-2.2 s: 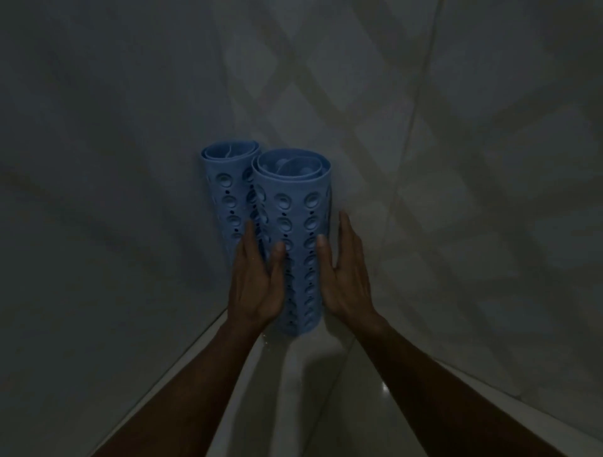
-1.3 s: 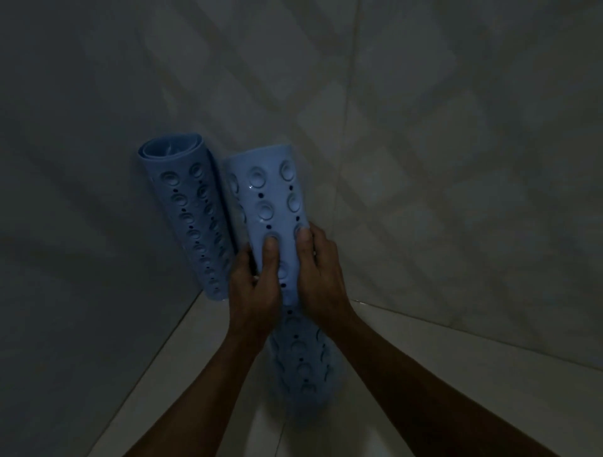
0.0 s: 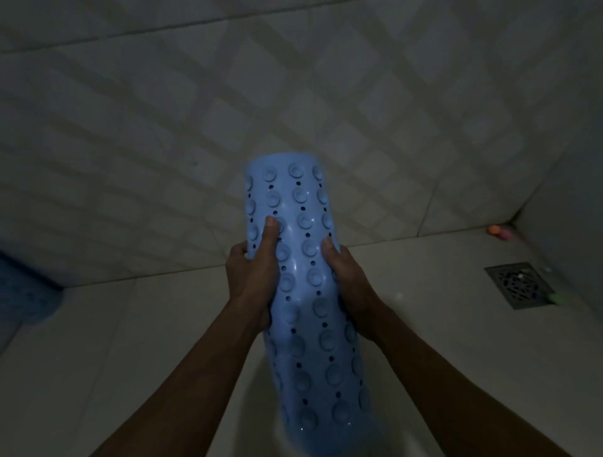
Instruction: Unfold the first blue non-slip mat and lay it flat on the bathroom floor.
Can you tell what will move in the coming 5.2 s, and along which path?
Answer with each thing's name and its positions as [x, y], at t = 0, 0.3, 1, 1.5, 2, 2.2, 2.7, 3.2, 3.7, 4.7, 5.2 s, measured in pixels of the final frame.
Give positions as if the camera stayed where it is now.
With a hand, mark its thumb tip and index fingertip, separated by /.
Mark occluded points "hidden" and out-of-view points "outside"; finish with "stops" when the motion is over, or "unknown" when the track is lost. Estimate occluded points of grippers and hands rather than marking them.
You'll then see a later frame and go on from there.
blue non-slip mat: [303, 297] [340, 298] [380, 321] [415, 342] [412, 342] [409, 344] [394, 346] [368, 352] [356, 349] [322, 359] [324, 359]
left hand: [278, 218]/[274, 238] [312, 212]/[300, 241] [367, 267]/[365, 270] [409, 308]/[381, 310] [406, 308]/[404, 316] [405, 310]/[385, 317] [395, 327]/[372, 321] [375, 357]/[345, 343] [337, 366]/[327, 357] [266, 377]/[256, 373] [245, 380]/[243, 389]
right hand: [318, 238]/[310, 233] [355, 242]/[334, 244] [388, 268]/[368, 275] [419, 297]/[398, 306] [421, 293]/[410, 305] [425, 301]/[419, 307] [412, 326]/[410, 318] [370, 346]/[383, 327] [345, 349]/[372, 327] [279, 352]/[302, 332] [259, 363]/[288, 332]

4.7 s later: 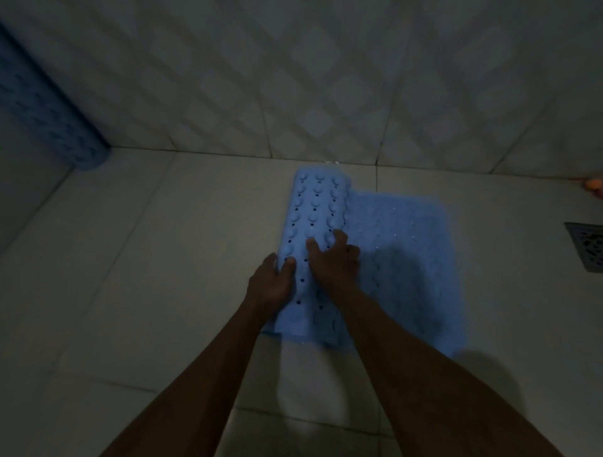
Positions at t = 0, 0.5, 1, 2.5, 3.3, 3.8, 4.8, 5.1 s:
blue non-slip mat: [351, 262] [355, 261] [324, 260] [271, 253] [287, 253] stops
left hand: [293, 257]/[282, 255] [271, 255]/[266, 267] [241, 246]/[243, 255] [172, 266]/[162, 247] [217, 217]/[209, 197] [225, 219]/[215, 197] [215, 263]/[203, 239] [212, 269]/[199, 245]
right hand: [310, 240]/[336, 232] [288, 243]/[322, 227] [248, 237]/[279, 222] [178, 227]/[187, 207] [237, 211]/[249, 189] [234, 216]/[251, 193] [230, 272]/[244, 243] [227, 281]/[243, 251]

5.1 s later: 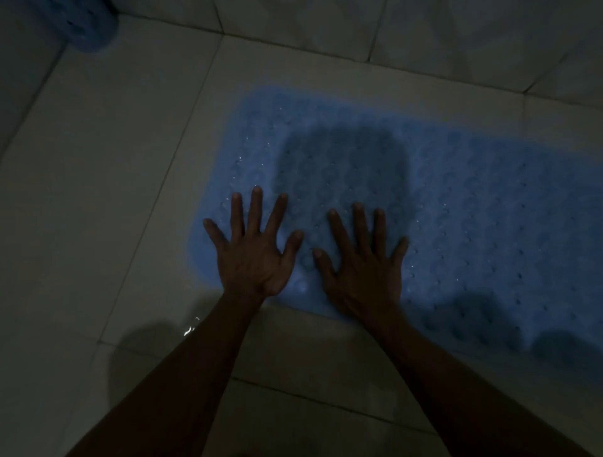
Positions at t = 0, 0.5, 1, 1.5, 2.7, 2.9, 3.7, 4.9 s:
left hand: [297, 231]/[277, 193] [297, 231]/[279, 195] [445, 294]/[430, 246] [503, 288]/[499, 245] [507, 191]/[501, 152] [509, 192]/[501, 152] [503, 189]/[494, 150] [265, 157]/[242, 121]
right hand: [320, 250]/[340, 210] [321, 249]/[337, 211] [486, 303]/[510, 269] [532, 290]/[569, 263] [530, 191]/[560, 165] [528, 192]/[559, 165] [526, 190]/[558, 165] [316, 150]/[339, 117]

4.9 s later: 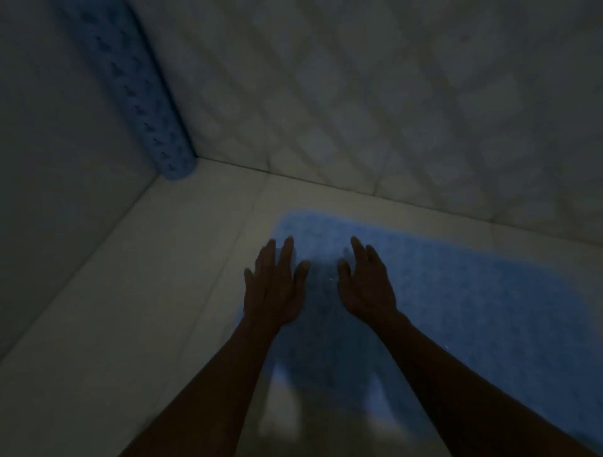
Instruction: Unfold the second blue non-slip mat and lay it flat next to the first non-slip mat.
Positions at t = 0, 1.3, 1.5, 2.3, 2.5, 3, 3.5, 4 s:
blue non-slip mat: [137, 90] [137, 90] [134, 85] [131, 119] [135, 115] [310, 96] [463, 173] [457, 262]
left hand: [305, 262]/[288, 236] [80, 28]/[64, 30] [81, 23]/[84, 31] [43, 0]/[52, 22] outside outside outside/[463, 45] outside/[483, 154]
right hand: [342, 258]/[356, 235] [109, 10]/[138, 4] [108, 18]/[140, 19] outside/[93, 22] outside outside/[332, 12] outside/[573, 80] outside/[560, 203]

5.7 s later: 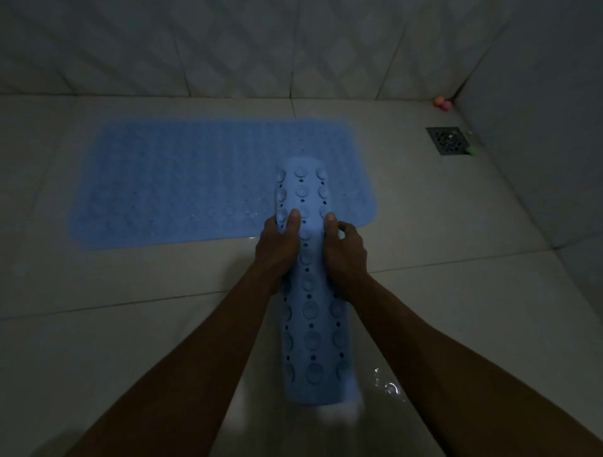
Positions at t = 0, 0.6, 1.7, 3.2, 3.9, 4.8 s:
blue non-slip mat: [310, 278] [362, 311] [360, 315] [346, 313] [324, 324] [301, 323]
left hand: [300, 204]/[291, 212] [398, 260]/[358, 259] [388, 269]/[358, 269] [347, 300]/[337, 296] [292, 307]/[264, 300] [186, 320]/[204, 331]
right hand: [332, 212]/[335, 222] [412, 256]/[402, 260] [397, 264]/[398, 260] [378, 282]/[374, 269] [314, 296]/[312, 293] [230, 295]/[245, 275]

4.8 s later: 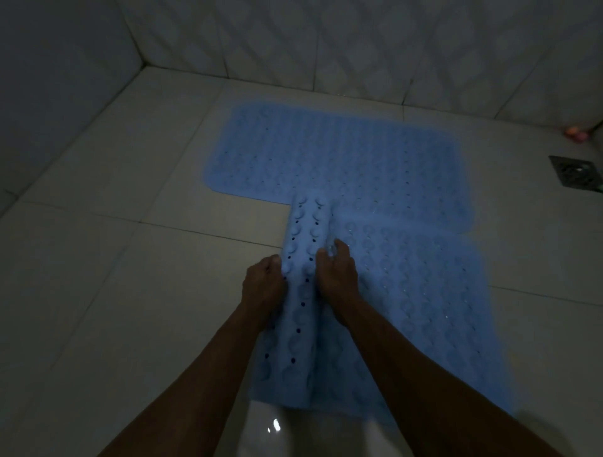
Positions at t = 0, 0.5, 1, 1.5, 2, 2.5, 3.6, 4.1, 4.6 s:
blue non-slip mat: [367, 306] [352, 304] [346, 300] [339, 298] [324, 300] [323, 294] stops
left hand: [280, 257]/[289, 274] [253, 258]/[245, 256] [237, 265]/[226, 259] [229, 264]/[203, 246] [206, 259]/[193, 242] [207, 236]/[197, 214] [233, 234]/[224, 213] [229, 286]/[215, 257] [220, 307]/[207, 278]
right hand: [319, 250]/[332, 240] [279, 230]/[294, 231] [251, 241]/[255, 229] [243, 227]/[239, 208] [218, 207]/[227, 185] [246, 230]/[253, 208] [254, 240]/[261, 217] [242, 283]/[252, 253] [239, 316]/[248, 281]

